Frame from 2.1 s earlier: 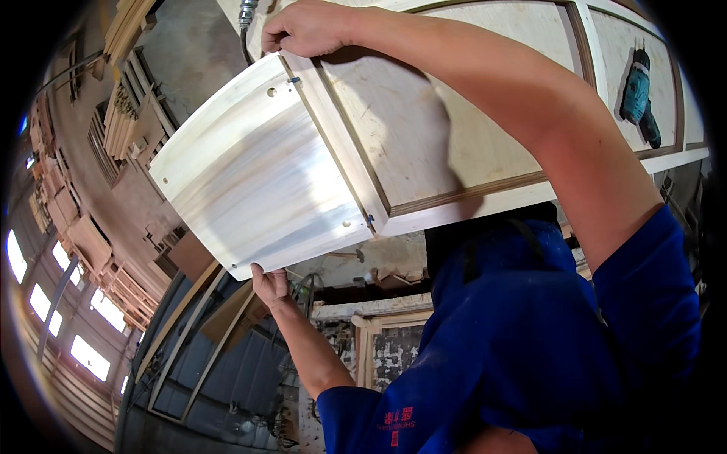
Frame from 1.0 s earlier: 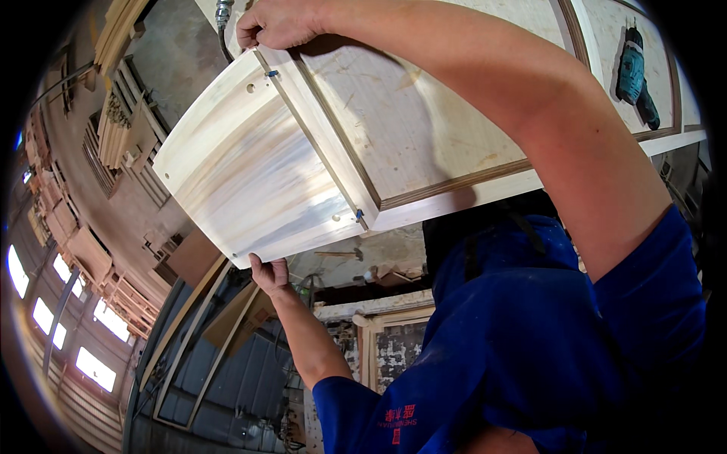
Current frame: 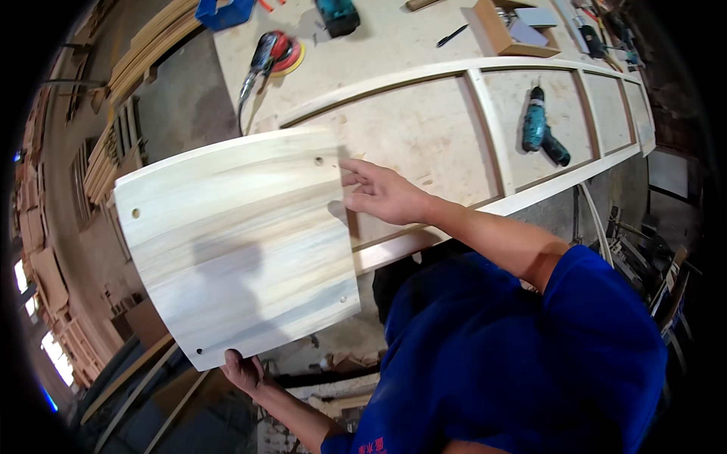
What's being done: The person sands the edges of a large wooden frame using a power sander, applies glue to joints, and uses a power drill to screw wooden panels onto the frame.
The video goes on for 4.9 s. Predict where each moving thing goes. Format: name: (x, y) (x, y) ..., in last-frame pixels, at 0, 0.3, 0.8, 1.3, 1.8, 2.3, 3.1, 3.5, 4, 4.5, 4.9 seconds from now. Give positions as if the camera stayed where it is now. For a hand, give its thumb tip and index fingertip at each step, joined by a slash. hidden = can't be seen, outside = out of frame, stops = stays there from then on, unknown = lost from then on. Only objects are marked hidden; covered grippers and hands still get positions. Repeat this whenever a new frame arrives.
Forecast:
pale wooden panel with corner holes: (241, 245) (349, 184) (430, 148) (433, 136) stops
teal cordless drill: (536, 124) (535, 125) (535, 119) (490, 207) (390, 272) (387, 273) (360, 271) (358, 270) (355, 270) (347, 276) (330, 277)
left hand: (227, 353)/(215, 331) (309, 277)/(287, 251) (392, 198)/(388, 187) (334, 260)/(346, 248) (329, 249)/(342, 235) (332, 248)/(341, 238) (325, 261)/(337, 251) (326, 261)/(336, 251) (325, 262)/(334, 251) (332, 272)/(341, 266) (314, 313)/(296, 271)
right hand: (348, 198)/(343, 163) (528, 148)/(527, 121) (545, 134)/(547, 104) (494, 238)/(481, 182) (388, 303)/(360, 256) (383, 303)/(358, 257) (378, 291)/(345, 247) (375, 290)/(344, 247) (373, 289)/(339, 247) (366, 298)/(329, 252) (360, 299)/(349, 269)

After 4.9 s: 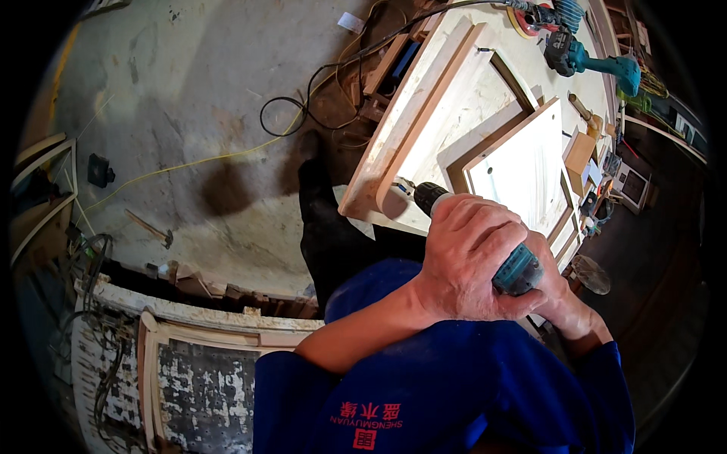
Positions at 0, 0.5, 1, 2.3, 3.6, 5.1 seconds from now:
teal cordless drill: (483, 241) (482, 239) (479, 237) (511, 249) (534, 231) (500, 229)
left hand: (545, 293)/(524, 229) (541, 290)/(517, 229) (537, 288)/(514, 228) (482, 182)/(497, 187) (526, 147)/(527, 172) (352, 169)/(342, 167)
right hand: (483, 279)/(485, 241) (485, 276)/(486, 235) (484, 275)/(484, 235) (473, 273)/(472, 238) (527, 242)/(522, 230) (493, 243)/(492, 225)

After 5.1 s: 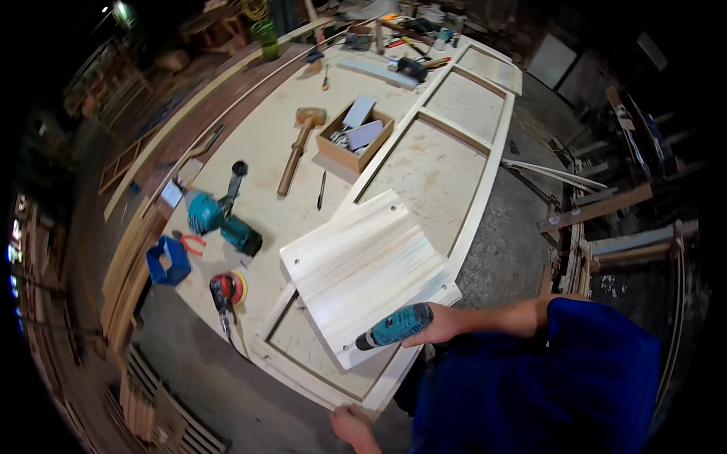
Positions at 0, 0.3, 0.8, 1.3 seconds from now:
teal cordless drill: (400, 326) (416, 311) (463, 231) (477, 189)
left hand: (352, 407)/(349, 412) (350, 406)/(347, 410) (337, 412)/(330, 414) (412, 171)/(409, 169)
right hand: (405, 345)/(396, 331) (424, 331)/(417, 319) (469, 249)/(460, 241) (484, 202)/(474, 195)

